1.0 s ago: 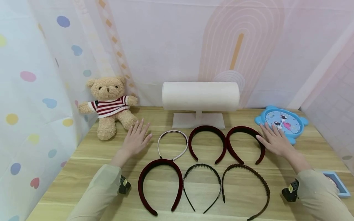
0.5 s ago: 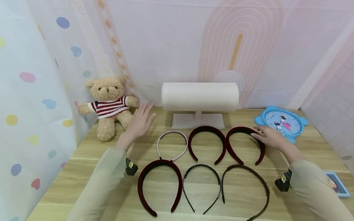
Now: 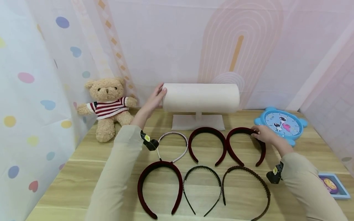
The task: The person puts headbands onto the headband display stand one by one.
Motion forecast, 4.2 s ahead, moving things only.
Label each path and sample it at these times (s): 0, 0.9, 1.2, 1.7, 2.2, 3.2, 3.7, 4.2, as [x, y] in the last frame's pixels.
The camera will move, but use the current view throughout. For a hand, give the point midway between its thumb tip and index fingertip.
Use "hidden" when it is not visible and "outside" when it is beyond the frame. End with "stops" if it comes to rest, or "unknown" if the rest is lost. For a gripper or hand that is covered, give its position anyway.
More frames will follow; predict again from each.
burgundy velvet headband: [244, 130] [254, 103] [256, 98] [249, 93] [238, 91] [231, 95] [215, 96] [197, 96]
right hand: [242, 132] [249, 110] [247, 104] [238, 96] [228, 95] [220, 93] [207, 96] [192, 97]

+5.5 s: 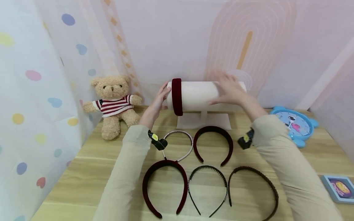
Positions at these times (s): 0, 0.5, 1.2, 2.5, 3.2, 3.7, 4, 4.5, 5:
burgundy velvet headband: [213, 128] [213, 128] [225, 123] [265, 91] [248, 90] [240, 93] [240, 94] [237, 92] [226, 93]

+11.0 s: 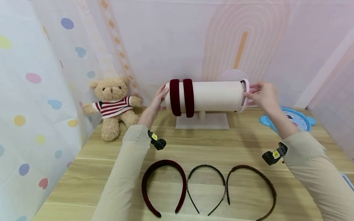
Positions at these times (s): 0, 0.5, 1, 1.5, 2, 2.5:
pale pink toothed headband: [247, 91] [244, 92] [238, 93] [221, 94] [212, 95] [203, 94]
right hand: [237, 92] [235, 87] [228, 89] [211, 91] [202, 91] [193, 89]

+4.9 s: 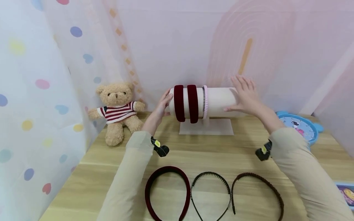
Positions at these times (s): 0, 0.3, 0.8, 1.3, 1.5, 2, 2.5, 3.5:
brown toothed headband: [261, 178] [261, 178] [259, 177] [268, 143] [272, 134] [263, 105] [245, 96] [220, 99]
right hand: [219, 94] [242, 113] [245, 176] [253, 143] [255, 132] [252, 101] [236, 89] [209, 88]

